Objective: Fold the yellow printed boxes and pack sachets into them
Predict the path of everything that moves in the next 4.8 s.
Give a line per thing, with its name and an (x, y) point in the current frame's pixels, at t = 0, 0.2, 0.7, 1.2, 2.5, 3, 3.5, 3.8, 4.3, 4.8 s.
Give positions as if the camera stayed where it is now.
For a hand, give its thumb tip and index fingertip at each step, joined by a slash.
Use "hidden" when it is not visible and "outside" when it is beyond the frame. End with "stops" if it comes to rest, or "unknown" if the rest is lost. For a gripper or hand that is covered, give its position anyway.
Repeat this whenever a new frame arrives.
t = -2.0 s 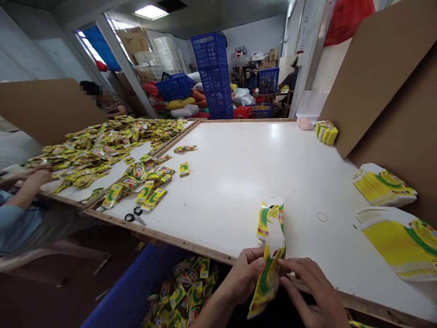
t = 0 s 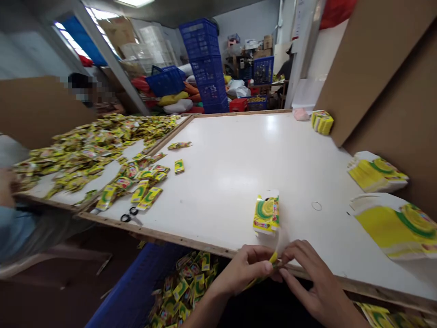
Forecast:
yellow printed box: (270, 264) (266, 266) (271, 261) (274, 255) (277, 263) (274, 265) (297, 280) hidden hidden hidden
left hand: (273, 270)/(287, 264) (275, 264)/(286, 256) (272, 245)/(280, 235) (271, 250)/(270, 241) (274, 269)/(278, 243) (274, 267)/(274, 237) (290, 275)/(299, 266) (264, 240)/(271, 221) (266, 236)/(269, 225) (266, 232)/(272, 230)
right hand: (285, 269)/(282, 269) (280, 269)/(277, 267) (278, 253)/(275, 253) (279, 250)/(279, 257) (281, 257)/(278, 245) (280, 252)/(278, 240) (310, 282)/(308, 278) unknown

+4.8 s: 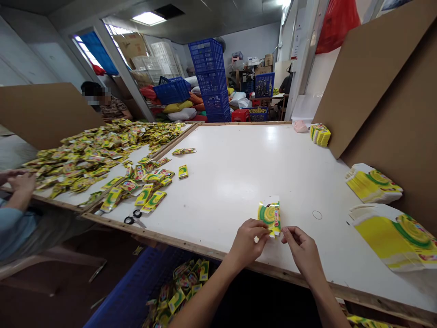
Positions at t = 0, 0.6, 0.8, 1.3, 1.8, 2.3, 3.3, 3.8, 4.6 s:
yellow printed box: (269, 218) (274, 232) (268, 244) (262, 258) (267, 264) (285, 256) (286, 241) (297, 258) (295, 252)
left hand: (269, 235)/(275, 234) (262, 236)/(265, 221) (263, 244)/(280, 238) (263, 259)/(281, 252) (267, 260)/(282, 253) (271, 256)/(277, 244) (271, 253)/(259, 225) (278, 273)/(271, 240) (280, 266)/(280, 239)
right hand: (283, 228)/(281, 234) (282, 242)/(278, 247) (274, 253)/(270, 266) (283, 265)/(276, 248) (286, 264)/(281, 255) (286, 264)/(279, 249) (284, 252)/(283, 238) (290, 251)/(284, 249) (284, 258)/(280, 242)

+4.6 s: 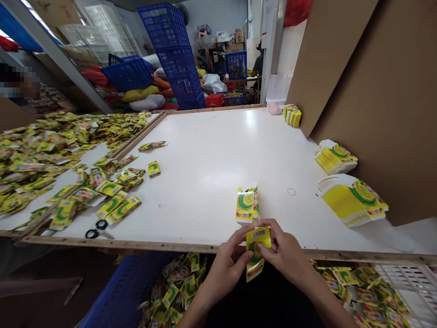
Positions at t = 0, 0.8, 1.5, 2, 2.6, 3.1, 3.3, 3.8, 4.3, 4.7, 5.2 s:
yellow printed box: (257, 248) (340, 289) hidden hidden hidden hidden hidden hidden hidden hidden hidden
yellow printed box: (247, 203) (247, 203) (244, 204) (246, 202) (238, 238) (235, 242) (240, 239) (248, 240) (254, 255) (252, 245) (254, 251)
left hand: (256, 252)/(255, 226) (260, 238)/(261, 215) (243, 219)/(238, 203) (234, 213)/(233, 223) (231, 236)/(248, 228) (234, 238)/(246, 224) (237, 232)/(245, 220) (243, 243)/(238, 216) (249, 251)/(248, 228) (249, 247)/(250, 224) (252, 249)/(252, 229)
right hand: (260, 243)/(256, 228) (320, 266)/(318, 264) (266, 227)/(264, 226) (261, 213)/(259, 211) (255, 231)/(251, 220) (248, 241)/(239, 230) (252, 230)/(249, 217) (258, 232)/(253, 218) (263, 228)/(252, 227) (256, 237)/(251, 224) (257, 232)/(252, 226)

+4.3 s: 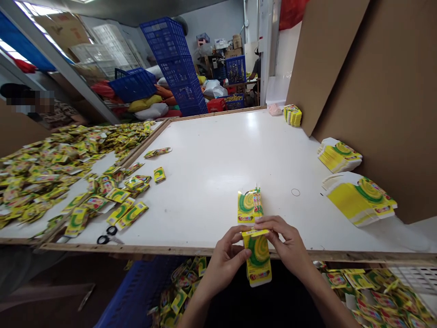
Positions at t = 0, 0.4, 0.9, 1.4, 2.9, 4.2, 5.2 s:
yellow printed box: (258, 256) (256, 247) (258, 252) hidden hidden hidden hidden
yellow printed box: (249, 205) (249, 205) (249, 205) (250, 205) (246, 249) (256, 261) (257, 249)
left hand: (253, 252)/(252, 230) (254, 248)/(254, 226) (256, 250)/(256, 230) (248, 227)/(251, 209) (244, 239)/(258, 239) (251, 257)/(248, 233) (256, 250)/(254, 227)
right hand: (266, 229)/(256, 228) (261, 239)/(255, 226) (261, 233)/(256, 228) (326, 262)/(319, 245) (259, 245)/(250, 240) (263, 240)/(259, 237) (259, 245)/(257, 226)

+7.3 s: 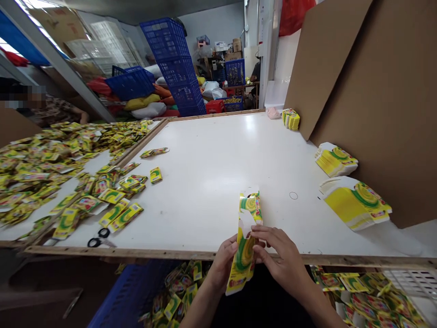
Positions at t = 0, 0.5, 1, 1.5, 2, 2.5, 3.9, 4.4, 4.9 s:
yellow printed box: (244, 255) (241, 251) (243, 254) (253, 242) (260, 262) (257, 254) (270, 256) hidden hidden
yellow printed box: (250, 205) (250, 205) (250, 205) (250, 205) (250, 205) (250, 205) (250, 205) (249, 208) (261, 222)
right hand: (257, 247)/(249, 237) (260, 246)/(258, 243) (253, 245)/(252, 227) (260, 238)/(259, 231) (267, 244)/(263, 243) (263, 247)/(257, 233) (277, 252)/(275, 254) (312, 267)/(307, 259) (270, 223)/(266, 227)

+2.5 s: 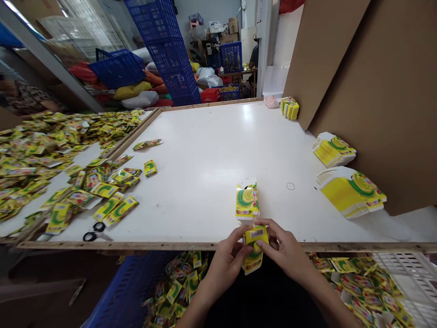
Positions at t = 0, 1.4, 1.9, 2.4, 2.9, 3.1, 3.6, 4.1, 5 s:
yellow printed box: (254, 246) (267, 248) hidden hidden hidden hidden hidden hidden hidden
yellow printed box: (247, 200) (247, 200) (246, 201) (258, 214) (245, 244) (246, 250) (242, 245) (253, 236) (255, 249)
left hand: (253, 248)/(254, 227) (260, 252)/(267, 240) (245, 219)/(251, 210) (249, 234)/(259, 228) (239, 238)/(259, 235) (241, 242)/(255, 240) (244, 237)/(254, 228) (248, 238)/(239, 214) (254, 249)/(254, 229)
right hand: (260, 239)/(254, 225) (274, 243)/(272, 245) (307, 256)/(302, 248) (267, 215)/(263, 219) (259, 238)/(265, 243) (261, 241)/(254, 225) (256, 243)/(247, 228) (261, 232)/(259, 223) (260, 242)/(255, 228)

